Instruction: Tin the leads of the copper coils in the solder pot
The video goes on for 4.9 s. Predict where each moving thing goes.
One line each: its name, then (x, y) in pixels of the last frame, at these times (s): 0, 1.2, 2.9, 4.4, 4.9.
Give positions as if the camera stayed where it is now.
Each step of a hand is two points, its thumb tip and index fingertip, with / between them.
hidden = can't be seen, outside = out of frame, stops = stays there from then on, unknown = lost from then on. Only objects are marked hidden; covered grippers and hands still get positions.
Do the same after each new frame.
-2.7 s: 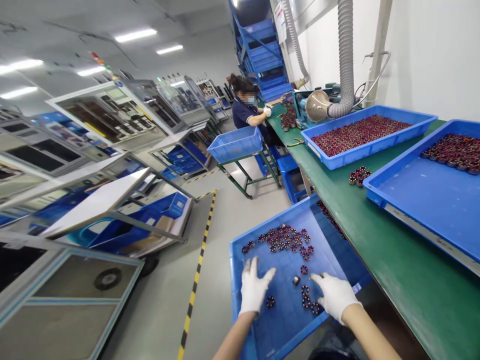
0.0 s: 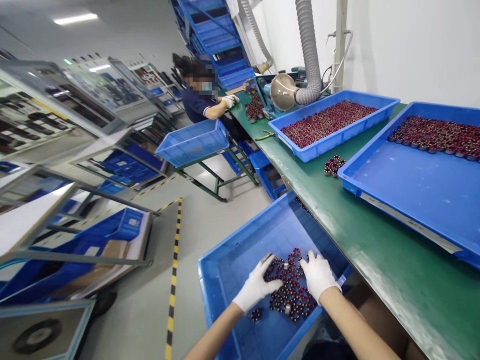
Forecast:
bunch of red copper coils: (300, 272) (300, 270) outside hidden hidden
left hand: (277, 283)/(275, 256) (283, 288)/(280, 274) unknown
right hand: (310, 273)/(302, 263) (302, 279)/(298, 266) (477, 331)/(477, 316) (337, 353)/(335, 344) (315, 303)/(314, 276)

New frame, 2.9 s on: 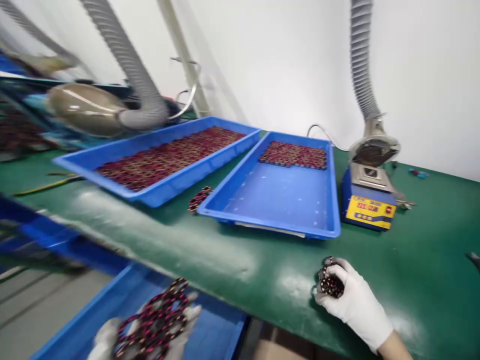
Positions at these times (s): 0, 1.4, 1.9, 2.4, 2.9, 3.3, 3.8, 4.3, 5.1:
right hand: (322, 292)/(321, 279) outside outside outside outside outside outside/(182, 351) outside/(190, 347) outside

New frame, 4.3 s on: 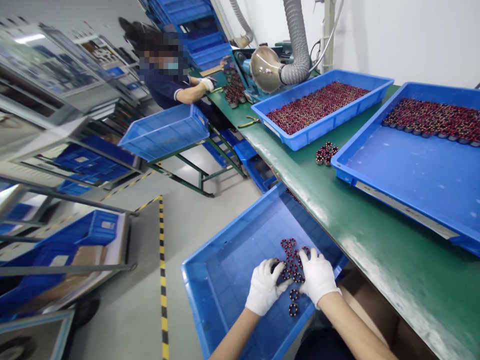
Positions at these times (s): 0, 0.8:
left hand: (288, 278)/(283, 265) (281, 267)/(275, 265)
right hand: (305, 290)/(301, 252) (309, 287)/(298, 264)

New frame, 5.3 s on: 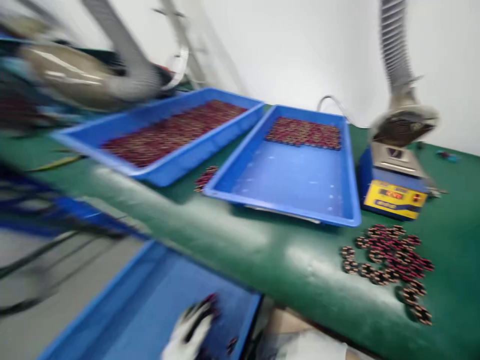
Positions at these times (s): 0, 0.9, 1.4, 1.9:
small handful of red copper coils: (210, 315) outside outside outside
left hand: (210, 314)/(209, 307) outside outside outside
right hand: outside (235, 353)/(224, 328) (218, 342)/(208, 348) outside/(207, 351)

